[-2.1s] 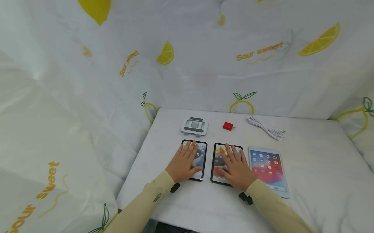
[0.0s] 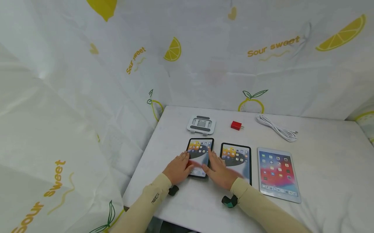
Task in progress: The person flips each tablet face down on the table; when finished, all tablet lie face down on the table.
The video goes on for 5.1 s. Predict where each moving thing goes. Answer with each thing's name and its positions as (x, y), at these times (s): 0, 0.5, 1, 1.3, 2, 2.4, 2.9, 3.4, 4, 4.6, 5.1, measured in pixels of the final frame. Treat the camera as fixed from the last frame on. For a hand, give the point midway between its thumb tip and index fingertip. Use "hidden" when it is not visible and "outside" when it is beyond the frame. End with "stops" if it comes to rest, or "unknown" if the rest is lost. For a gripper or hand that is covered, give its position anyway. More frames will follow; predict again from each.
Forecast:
gray tablet with black bezel: (199, 157) (202, 154) (203, 153) (202, 154) (195, 154) (191, 154) (192, 157) (194, 159) stops
left hand: (195, 161) (199, 159) (205, 158) (206, 153) (195, 150) (186, 150) (183, 155) (186, 159) (194, 158) (209, 160) (221, 164)
right hand: (210, 157) (212, 155) (208, 151) (203, 151) (198, 157) (198, 165) (199, 169) (199, 171) (205, 169) (224, 166) (238, 167)

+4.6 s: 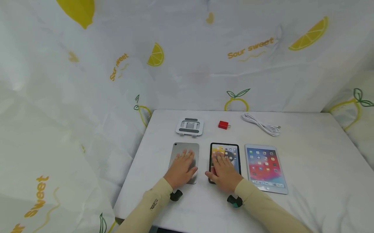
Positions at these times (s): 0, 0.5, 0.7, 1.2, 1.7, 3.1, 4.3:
gray tablet with black bezel: (225, 163) (225, 163) (225, 163) (225, 163) (225, 163) (224, 160) (215, 158)
left hand: (200, 161) (211, 164) (214, 166) (216, 170) (218, 171) (221, 169) (215, 157)
right hand: (214, 165) (228, 165) (232, 165) (236, 166) (235, 163) (234, 156) (217, 167)

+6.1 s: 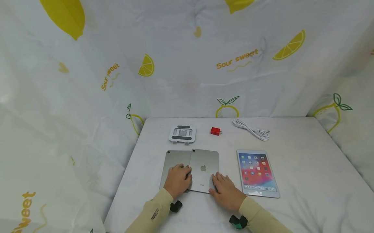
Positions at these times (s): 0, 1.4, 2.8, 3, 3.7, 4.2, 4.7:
gold tablet with white bezel: (257, 173) (257, 173) (257, 173) (257, 173) (256, 170) (256, 168) (252, 165)
left hand: (196, 172) (224, 171) unknown
right hand: (216, 184) (241, 177) (264, 179) (268, 179) (269, 173) (271, 169) (263, 165)

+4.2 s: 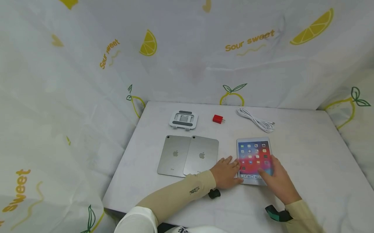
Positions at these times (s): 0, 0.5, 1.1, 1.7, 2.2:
gold tablet with white bezel: (255, 160) (251, 157) (241, 150) (234, 149) (228, 153)
left hand: (247, 173) (249, 170) (251, 156) (237, 155) (224, 156)
right hand: (270, 162) (262, 158) (245, 155) (241, 157) (238, 161)

